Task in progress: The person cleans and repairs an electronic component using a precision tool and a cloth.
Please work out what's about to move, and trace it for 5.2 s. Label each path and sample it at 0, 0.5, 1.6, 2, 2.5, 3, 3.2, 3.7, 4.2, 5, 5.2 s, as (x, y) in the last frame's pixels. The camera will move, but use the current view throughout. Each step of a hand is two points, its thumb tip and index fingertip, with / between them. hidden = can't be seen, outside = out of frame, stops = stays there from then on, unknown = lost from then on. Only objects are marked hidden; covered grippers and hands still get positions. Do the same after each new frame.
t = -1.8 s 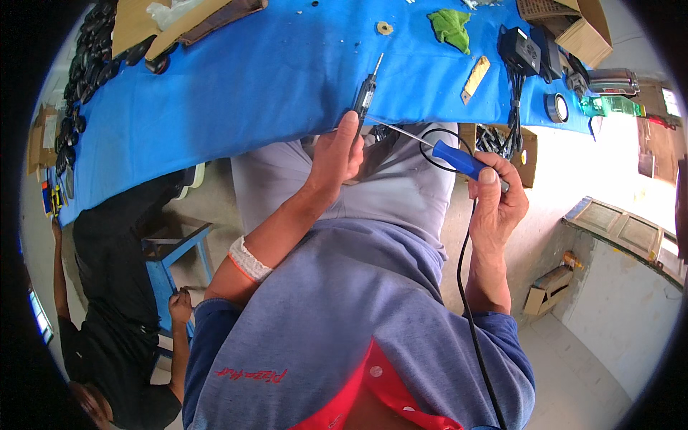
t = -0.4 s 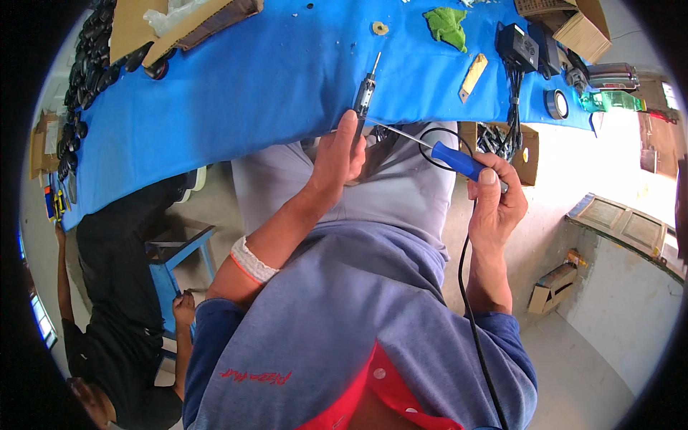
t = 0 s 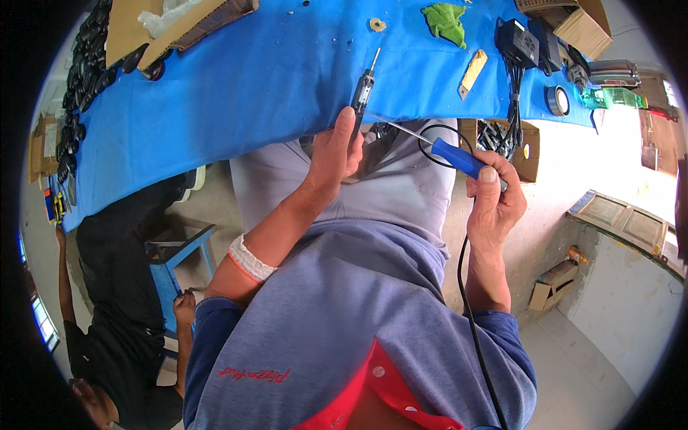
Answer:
black car key fob with metal blade: (362, 92) (364, 92) (364, 92) (363, 92) (371, 94) (378, 97) stops
left hand: (346, 107)/(354, 147) (346, 107)/(356, 148) (347, 109)/(355, 148) (347, 107)/(355, 150) (355, 109)/(359, 154) (365, 113)/(366, 156) stops
right hand: (482, 168)/(478, 156) (486, 167)/(479, 156) (486, 168)/(478, 156) (485, 168)/(477, 156) (490, 169)/(480, 151) (480, 144)/(489, 138) (478, 140)/(493, 137) (475, 155)/(492, 147) (477, 161)/(489, 151) (479, 162)/(491, 149) (477, 162)/(495, 154)

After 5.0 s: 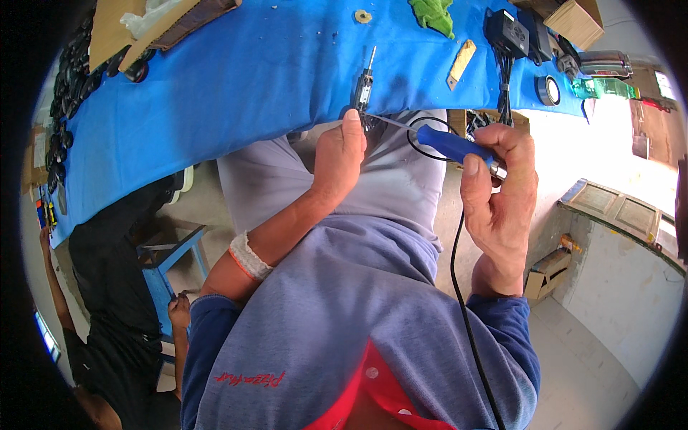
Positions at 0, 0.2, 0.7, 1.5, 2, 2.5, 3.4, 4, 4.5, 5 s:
black car key fob with metal blade: (363, 91) (364, 92) (364, 92) (366, 93) (366, 93) (360, 92) (378, 91) (338, 86) (337, 80) (340, 75)
blue-handled screwdriver: (433, 138) (435, 138) (434, 142) (436, 148) (438, 148) (433, 147) (460, 138) (428, 119) (401, 111) (384, 102)
left hand: (351, 113)/(358, 152) (354, 111)/(358, 151) (353, 110)/(357, 153) (354, 112)/(355, 152) (353, 117)/(355, 147) (349, 115)/(356, 147) (368, 104)/(369, 145) (326, 101)/(339, 135) (327, 90)/(345, 127) (330, 91)/(351, 128)
right hand: (471, 153)/(482, 139) (469, 152)/(487, 144) (474, 157)/(483, 149) (475, 167)/(484, 159) (489, 163)/(479, 156) (480, 165)/(475, 151) (502, 144)/(493, 147) (457, 119)/(458, 122) (447, 98)/(452, 103) (434, 78)/(434, 84)

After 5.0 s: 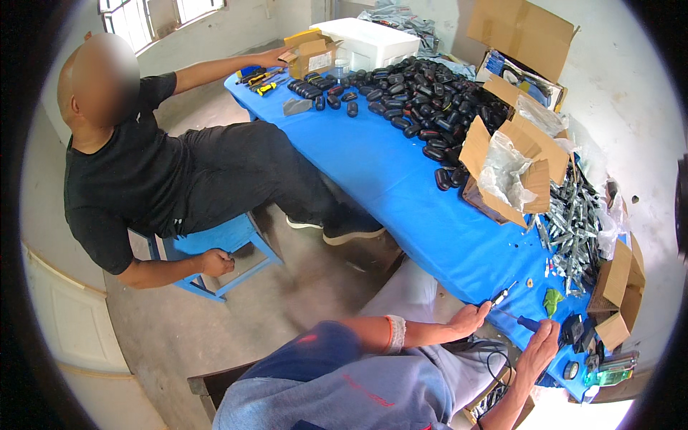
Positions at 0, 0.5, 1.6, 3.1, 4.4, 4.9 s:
right hand: (548, 321)/(542, 326) (547, 319)/(545, 321) (544, 321)/(544, 323) (541, 325)/(551, 316) (544, 326)/(552, 321) (542, 330)/(549, 321)

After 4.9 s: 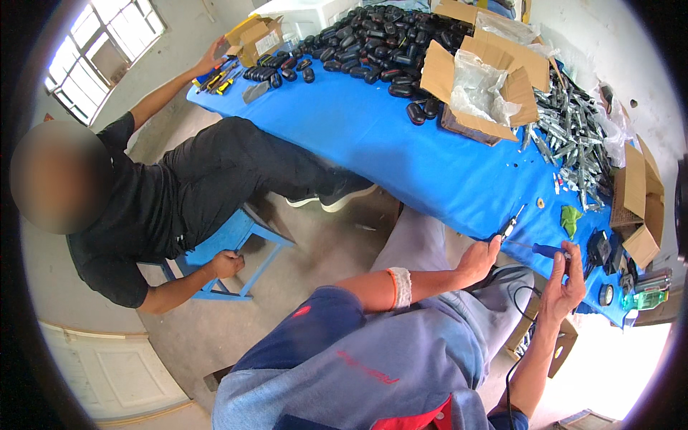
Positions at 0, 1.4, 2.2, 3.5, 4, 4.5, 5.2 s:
blue-handled screwdriver: (540, 248) (537, 246) (538, 248) (544, 248) (543, 251) (543, 262) (538, 271)
right hand: (562, 255)/(568, 244) (557, 252)/(566, 239) (561, 254)/(568, 240) (560, 250)/(568, 240) (558, 256)/(569, 237) (565, 269)/(567, 266) (555, 290)/(558, 282)

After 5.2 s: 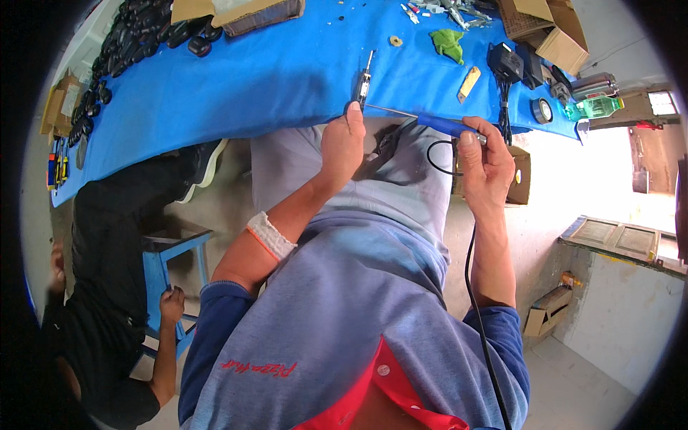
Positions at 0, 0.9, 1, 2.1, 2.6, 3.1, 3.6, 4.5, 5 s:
black car key fob with metal blade: (362, 89) (366, 94) (367, 95) (372, 95) stops
blue-handled screwdriver: (428, 120) (427, 124) (427, 124) (440, 132) (442, 133) (440, 134) (438, 132) stops
right hand: (465, 134)/(466, 123) (460, 134)/(466, 127) (460, 134)/(467, 127) (469, 145)/(475, 140) (470, 147)/(475, 142) (469, 147)/(473, 142) stops

